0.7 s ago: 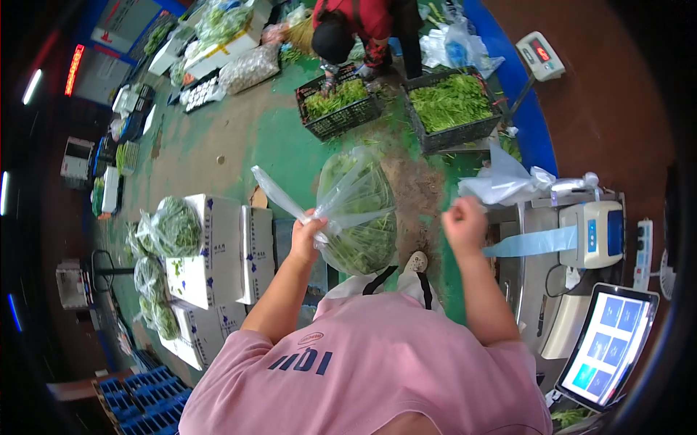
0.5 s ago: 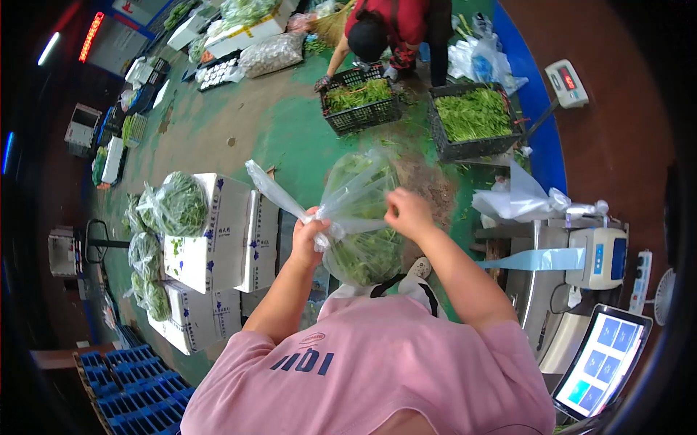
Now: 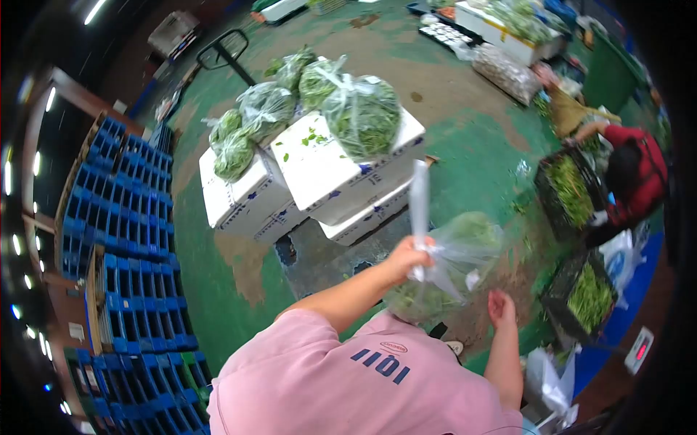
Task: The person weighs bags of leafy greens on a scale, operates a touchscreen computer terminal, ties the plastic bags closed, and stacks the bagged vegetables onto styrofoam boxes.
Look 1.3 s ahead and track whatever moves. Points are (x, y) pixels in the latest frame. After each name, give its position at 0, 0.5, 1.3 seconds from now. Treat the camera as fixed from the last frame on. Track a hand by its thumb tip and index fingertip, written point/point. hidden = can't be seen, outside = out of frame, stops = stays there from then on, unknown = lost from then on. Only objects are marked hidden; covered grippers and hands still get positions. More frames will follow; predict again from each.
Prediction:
knotted clear plastic bag of leafy greens: (444, 268) (287, 142) (351, 201)
left hand: (427, 263)/(431, 251) (272, 118)/(270, 116) (526, 270)/(540, 257)
right hand: (503, 296)/(497, 295) (488, 334)/(487, 336) (471, 392)/(469, 391)

